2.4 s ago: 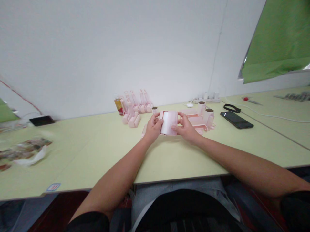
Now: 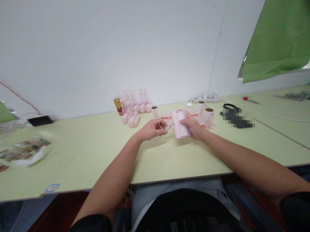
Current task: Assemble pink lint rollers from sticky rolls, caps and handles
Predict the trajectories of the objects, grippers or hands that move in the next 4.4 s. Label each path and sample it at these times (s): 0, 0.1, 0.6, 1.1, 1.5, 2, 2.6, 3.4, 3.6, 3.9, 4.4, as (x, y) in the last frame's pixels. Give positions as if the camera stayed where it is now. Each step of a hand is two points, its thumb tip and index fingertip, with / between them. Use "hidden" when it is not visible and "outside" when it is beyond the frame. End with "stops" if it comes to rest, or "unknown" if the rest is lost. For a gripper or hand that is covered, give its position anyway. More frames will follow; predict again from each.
pink lint roller head with cover: (180, 124) (180, 124) (180, 126) (179, 127) (179, 130) (179, 131) (178, 131) (177, 133) (176, 133) (176, 131) (170, 118)
pink handle with heart loop: (167, 126) (168, 126) (168, 129) (168, 132) (168, 135) (168, 136) (167, 135) (168, 136) (168, 135) (167, 133) (162, 123)
left hand: (168, 132)/(167, 128) (168, 131)/(168, 130) (168, 130)/(169, 133) (170, 131)/(168, 137) (170, 134)/(166, 140) (168, 134)/(172, 134) (168, 134)/(172, 134) (171, 136)/(170, 140) (169, 136)/(168, 140) (168, 134)/(168, 136) (162, 124)/(163, 124)
right hand: (180, 122)/(178, 113) (180, 122)/(178, 112) (180, 124)/(179, 111) (179, 127)/(177, 112) (178, 128)/(176, 115) (177, 129)/(176, 117) (176, 129)/(176, 117) (175, 131)/(175, 120) (174, 131)/(174, 119) (174, 127)/(175, 115) (175, 124)/(176, 113)

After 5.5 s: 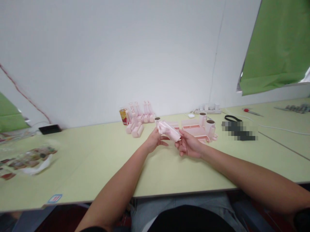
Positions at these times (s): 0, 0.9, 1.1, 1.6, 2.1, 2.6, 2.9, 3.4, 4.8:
pink lint roller head with cover: (169, 131) (170, 134) (175, 118) (178, 114) (177, 115) (179, 114) stops
pink handle with heart loop: hidden (176, 112) (178, 99) (178, 103) stops
left hand: (166, 131)/(167, 128) (164, 129)/(170, 134) (166, 132)/(169, 137) (174, 140)/(173, 143) (174, 140)/(175, 143) (176, 141)/(175, 144) stops
right hand: (179, 131)/(174, 139) (173, 122)/(174, 122) (176, 108)/(178, 108) (177, 108)/(180, 108) (177, 109)/(180, 108) (179, 109)/(182, 108) (178, 108)/(181, 106) (189, 110)/(191, 108) (211, 116)/(212, 118)

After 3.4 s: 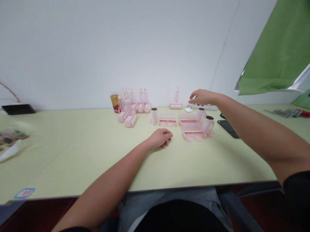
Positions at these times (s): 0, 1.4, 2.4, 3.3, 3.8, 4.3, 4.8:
white sticky roll: (207, 124) (209, 120) (164, 122) (170, 129) stops
left hand: (174, 136)/(172, 138) (174, 137)/(173, 139) (173, 129)/(170, 127) (176, 137)/(171, 134) stops
right hand: (189, 104)/(191, 102) (210, 113)/(211, 115) (189, 132)/(190, 134) (180, 139)/(175, 137) (187, 137)/(185, 136) (183, 146)/(180, 145) (183, 146)/(181, 142)

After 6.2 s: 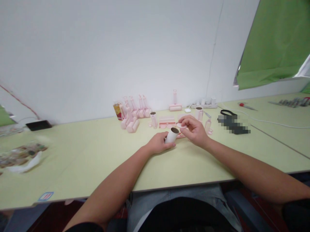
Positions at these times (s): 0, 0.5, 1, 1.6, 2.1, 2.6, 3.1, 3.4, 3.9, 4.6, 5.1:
white sticky roll: (172, 136) (172, 136) (171, 137) (171, 136) (171, 134) (170, 135) (167, 134) (164, 129) (169, 137) (171, 138) (164, 132)
round pink end cap: (181, 126) (175, 130) (174, 131) (174, 129) (174, 127) (172, 127) (168, 124) (161, 120) hidden hidden hidden
left hand: (175, 145)/(171, 140) (176, 146)/(171, 141) (176, 147)/(171, 142) (176, 146)/(172, 141) (175, 143)/(172, 138) (176, 141)/(174, 137) (173, 135)/(172, 130) (167, 127)/(163, 119) (170, 131)/(172, 130) (177, 142)/(177, 129) (173, 136)/(169, 128)
right hand: (181, 129)/(183, 129) (177, 134)/(179, 133) (176, 134)/(178, 134) (176, 135)/(176, 131) (177, 135)/(181, 112) (175, 141)/(168, 125) (175, 139)/(170, 123) (173, 151)/(168, 126) (172, 151)/(168, 125) (173, 145)/(170, 124) (179, 130)/(179, 130)

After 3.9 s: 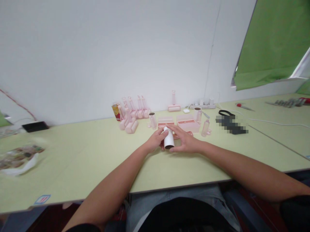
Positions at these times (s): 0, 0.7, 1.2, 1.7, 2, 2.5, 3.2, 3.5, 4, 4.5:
white sticky roll: (168, 138) (170, 138) (163, 133) stops
round pink end cap: hidden hidden hidden (190, 140) (189, 141) (186, 142) (183, 143) stops
left hand: (169, 131)/(171, 131) (175, 143)/(176, 130) (171, 136)/(168, 129) (171, 136)/(167, 130) (171, 136)/(167, 130) (171, 137)/(167, 131) stops
right hand: (171, 152)/(166, 126) (172, 146)/(168, 124) (177, 131)/(177, 130) (180, 130)/(189, 135) (178, 132)/(187, 136) (185, 139)/(184, 139) (186, 143)/(183, 143) (185, 143)/(181, 141) (183, 144)/(181, 141) (183, 146)/(182, 144)

